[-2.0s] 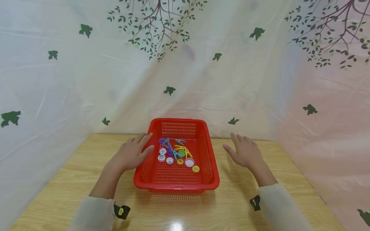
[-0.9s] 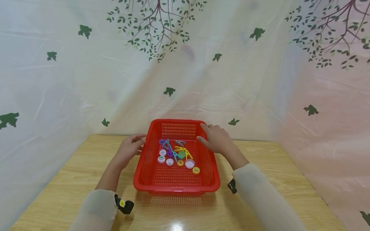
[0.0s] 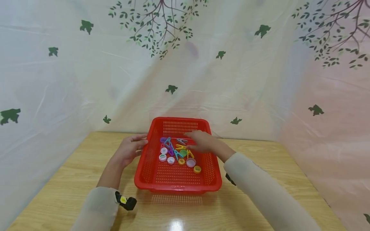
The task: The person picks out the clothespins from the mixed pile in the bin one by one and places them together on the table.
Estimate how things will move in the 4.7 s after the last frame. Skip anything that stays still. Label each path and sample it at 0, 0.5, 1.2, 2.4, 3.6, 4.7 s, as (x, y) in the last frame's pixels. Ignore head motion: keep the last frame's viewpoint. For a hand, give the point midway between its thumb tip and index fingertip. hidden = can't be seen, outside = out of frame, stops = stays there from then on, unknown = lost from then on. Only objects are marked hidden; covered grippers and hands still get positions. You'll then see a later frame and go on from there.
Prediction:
yellow clothespin: (190, 153) (190, 153) (190, 153) (184, 153) (184, 153) (180, 152)
right hand: (185, 143) (184, 147) (186, 151) (181, 157) stops

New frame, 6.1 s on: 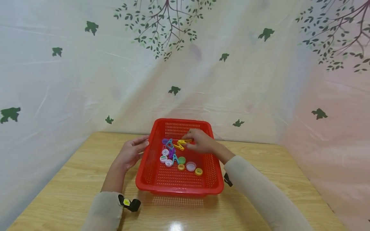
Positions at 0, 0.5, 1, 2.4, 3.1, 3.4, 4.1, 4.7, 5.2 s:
yellow clothespin: (183, 141) (189, 137) (203, 133) (233, 140) (247, 145) (253, 148) (264, 154) stops
right hand: (184, 143) (191, 139) (204, 136) (233, 142) (246, 146) (251, 149) (264, 155) stops

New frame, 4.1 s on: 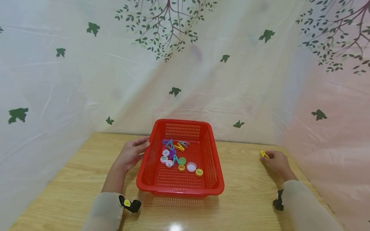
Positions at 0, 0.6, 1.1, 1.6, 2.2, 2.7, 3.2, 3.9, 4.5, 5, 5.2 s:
right hand: (264, 156) (265, 156) (265, 156) (263, 147) (254, 132) (245, 126) (234, 124) (218, 118) (205, 116) (197, 118) (193, 119)

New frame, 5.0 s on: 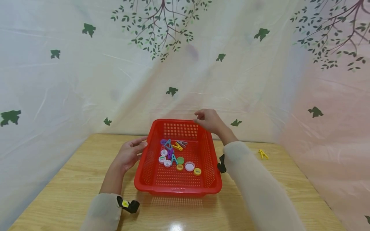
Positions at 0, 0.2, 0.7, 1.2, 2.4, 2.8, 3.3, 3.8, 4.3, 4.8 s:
right hand: (194, 118) (190, 119) (181, 126) (174, 137) (170, 152) (169, 154) (168, 155) (168, 157) (169, 156) (168, 149)

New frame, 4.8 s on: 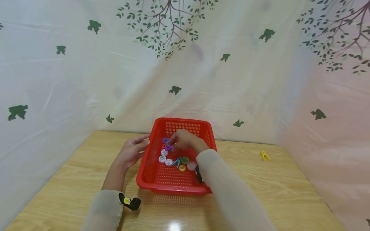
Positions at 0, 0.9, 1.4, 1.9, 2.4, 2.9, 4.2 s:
purple clothespin: (169, 148) (167, 132) (178, 123) (199, 122) (219, 128) (235, 136) (251, 153)
right hand: (171, 147) (169, 133) (180, 125) (200, 125) (221, 131) (236, 139) (251, 157)

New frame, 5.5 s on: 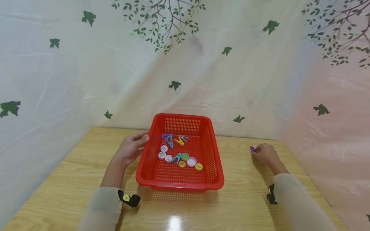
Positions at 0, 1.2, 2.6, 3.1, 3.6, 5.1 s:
right hand: (254, 153) (254, 145) (197, 139) (186, 152) (179, 161) (179, 165)

